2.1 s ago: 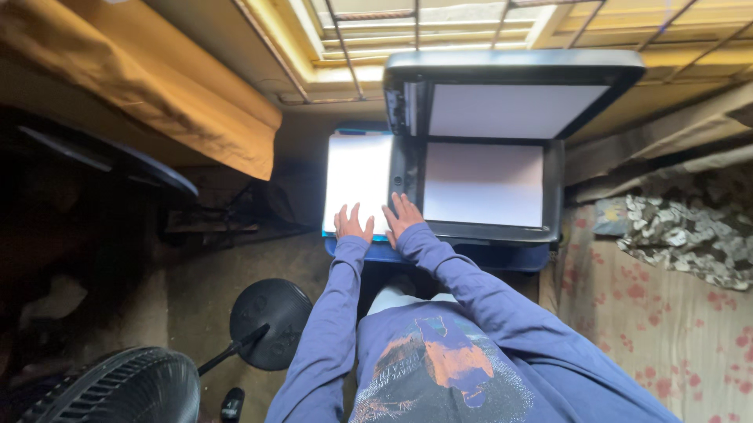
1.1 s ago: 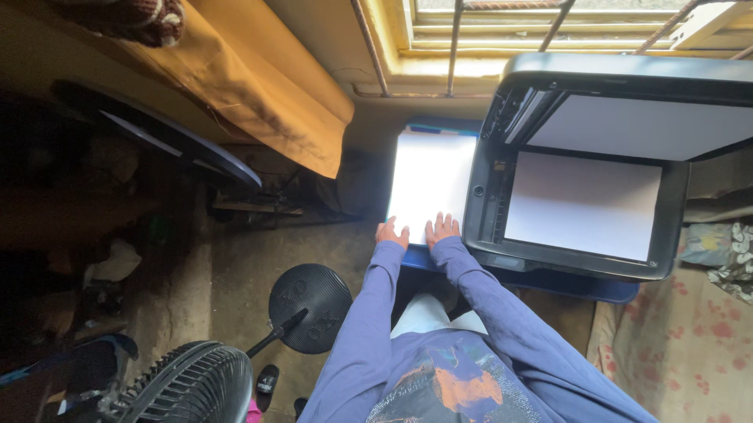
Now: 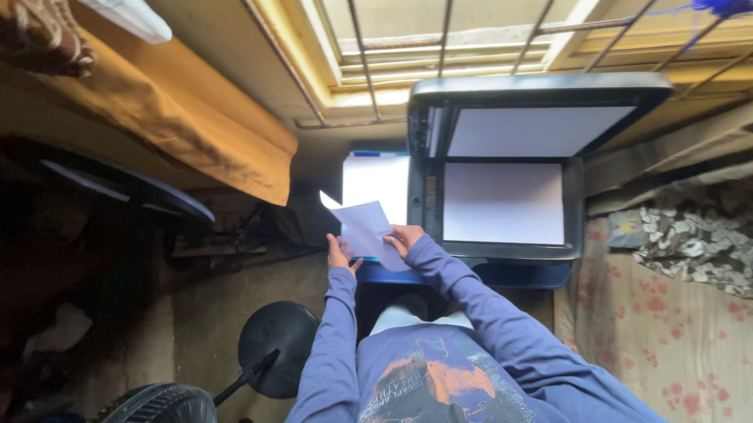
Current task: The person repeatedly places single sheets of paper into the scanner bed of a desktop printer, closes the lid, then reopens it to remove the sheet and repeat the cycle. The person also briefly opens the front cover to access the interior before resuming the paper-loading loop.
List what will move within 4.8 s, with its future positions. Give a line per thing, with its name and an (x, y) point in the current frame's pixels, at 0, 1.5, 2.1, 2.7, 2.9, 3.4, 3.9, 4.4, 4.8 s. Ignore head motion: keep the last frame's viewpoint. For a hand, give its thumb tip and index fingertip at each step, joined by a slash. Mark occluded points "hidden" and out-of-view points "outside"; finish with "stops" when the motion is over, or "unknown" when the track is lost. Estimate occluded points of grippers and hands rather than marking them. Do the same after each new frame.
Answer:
white paper sheet: (366, 228) (500, 204) stops
left hand: (326, 234)/(340, 235) (448, 200)/(441, 183) (459, 210)/(456, 189) (465, 229)/(462, 201) (466, 230)/(464, 201) (470, 231)/(467, 200) stops
right hand: (386, 237)/(388, 232) (529, 224)/(545, 197) (530, 219)/(545, 191) (534, 204)/(551, 172) (534, 207)/(550, 176) (524, 215)/(540, 181) (521, 236)/(534, 206) stops

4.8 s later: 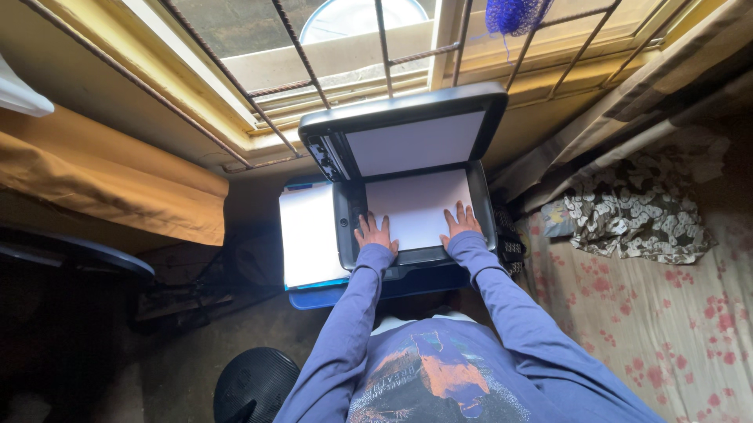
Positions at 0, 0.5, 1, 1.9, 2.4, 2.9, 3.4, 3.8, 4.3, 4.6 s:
white paper sheet: (311, 234) (311, 234) (311, 234) (293, 233) (303, 233) (300, 231) (274, 267) (351, 250) (417, 216) (419, 211)
left hand: (396, 242)/(384, 215) (395, 243)/(384, 216) (396, 243)/(383, 216) (286, 288)/(278, 285) (290, 285)/(280, 284) (268, 273)/(270, 277) (261, 277)/(280, 276) (312, 266)/(313, 270) (369, 228)/(363, 223) (374, 222)/(366, 212)
right hand: (442, 236)/(446, 208) (443, 234)/(446, 207) (444, 234)/(449, 206) (301, 285)/(294, 262) (319, 282)/(312, 266) (315, 279)/(311, 267) (287, 271)/(288, 266) (390, 233)/(395, 225) (465, 215)/(467, 197) (466, 204)/(471, 188)

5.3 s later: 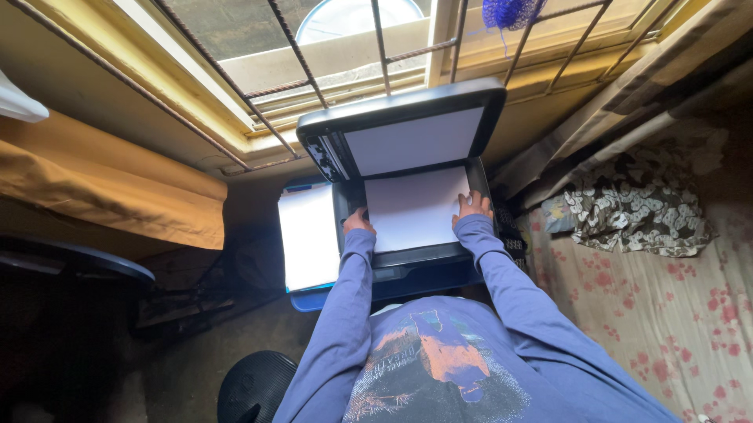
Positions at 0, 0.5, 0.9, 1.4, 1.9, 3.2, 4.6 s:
left hand: (367, 227)/(366, 208) (376, 228)/(367, 210) (383, 236)/(370, 210) (382, 234)/(371, 208) (381, 234)/(373, 208) (367, 257)/(338, 239) (284, 277)/(279, 279)
right hand: (455, 218)/(462, 194) (453, 221)/(459, 194) (448, 220)/(456, 192) (450, 222)/(459, 193) (446, 230)/(451, 201) (402, 223)/(407, 198) (311, 286)/(312, 273)

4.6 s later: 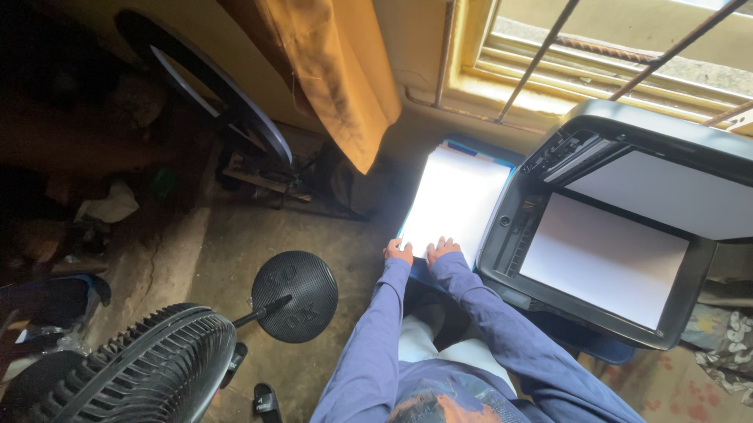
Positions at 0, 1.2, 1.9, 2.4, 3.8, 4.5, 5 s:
white paper sheet: (453, 207) (445, 249) (600, 272) (607, 265) (603, 262) (609, 263) (609, 265)
left hand: (410, 237)/(400, 235) (407, 224)/(409, 225) (545, 261)/(540, 241) (553, 288)/(555, 253) (553, 286)/(556, 249) (559, 297)/(560, 261) (560, 293)/(562, 259)
right hand: (429, 261)/(435, 249) (476, 255)/(480, 254) (666, 289)/(669, 294) (661, 298)/(685, 284) (640, 295)/(665, 273) (609, 294)/(637, 273) (624, 301)/(641, 278)

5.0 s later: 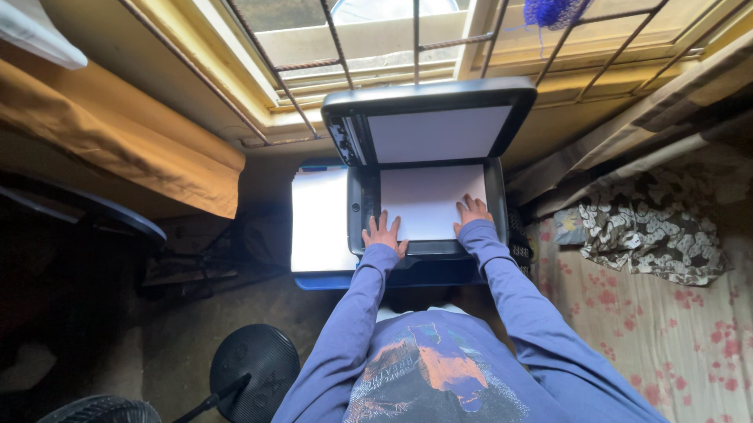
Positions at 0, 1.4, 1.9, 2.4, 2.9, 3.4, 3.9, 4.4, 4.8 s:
white paper sheet: (321, 220) (320, 215) (317, 214) (305, 217) (305, 220) (345, 249) (414, 230) (424, 209) (424, 206)
left hand: (406, 241)/(399, 215) (293, 262)/(290, 266) (297, 254)/(298, 258) (277, 253)/(294, 251) (281, 252)/(303, 247) (304, 246)/(299, 248) (365, 234)/(361, 222) (379, 208)/(368, 192) (384, 201)/(368, 186)
right hand: (456, 225)/(459, 202) (324, 265)/(314, 246) (315, 272)/(310, 246) (312, 237)/(303, 216) (312, 241)/(290, 228) (379, 233)/(373, 225) (462, 217)/(468, 208) (468, 209)/(479, 190) (468, 209)/(481, 192)

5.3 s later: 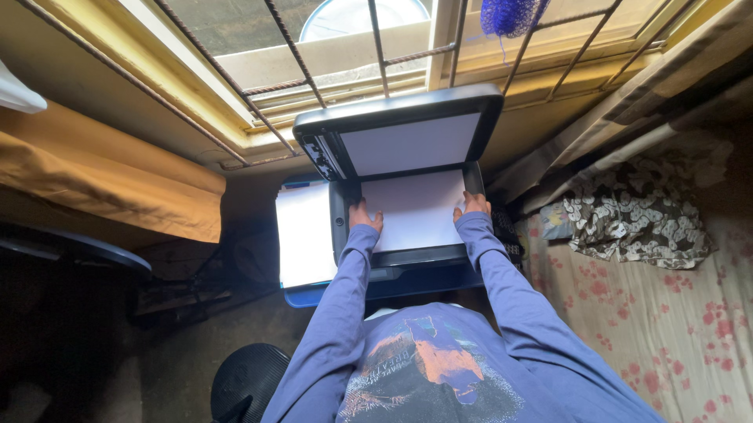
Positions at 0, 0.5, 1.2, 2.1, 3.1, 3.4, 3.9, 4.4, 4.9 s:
printer scanner lid: (401, 137) (401, 137) (401, 137) (401, 137) (415, 199) (413, 207) stops
left hand: (379, 211)/(363, 195) (388, 227)/(373, 202) (391, 241)/(379, 211) (367, 193)/(332, 175) (337, 230)/(323, 234) (348, 245)/(333, 248) (352, 252)/(333, 246) (353, 251)/(332, 245) (388, 267)/(376, 238)
right hand: (457, 210)/(466, 191) (450, 214)/(457, 192) (444, 226)/(447, 201) (466, 183)/(493, 160) (496, 210)/(505, 198) (490, 229)/(498, 211) (486, 232)/(495, 211) (484, 231)/(494, 214) (447, 257)/(455, 235)

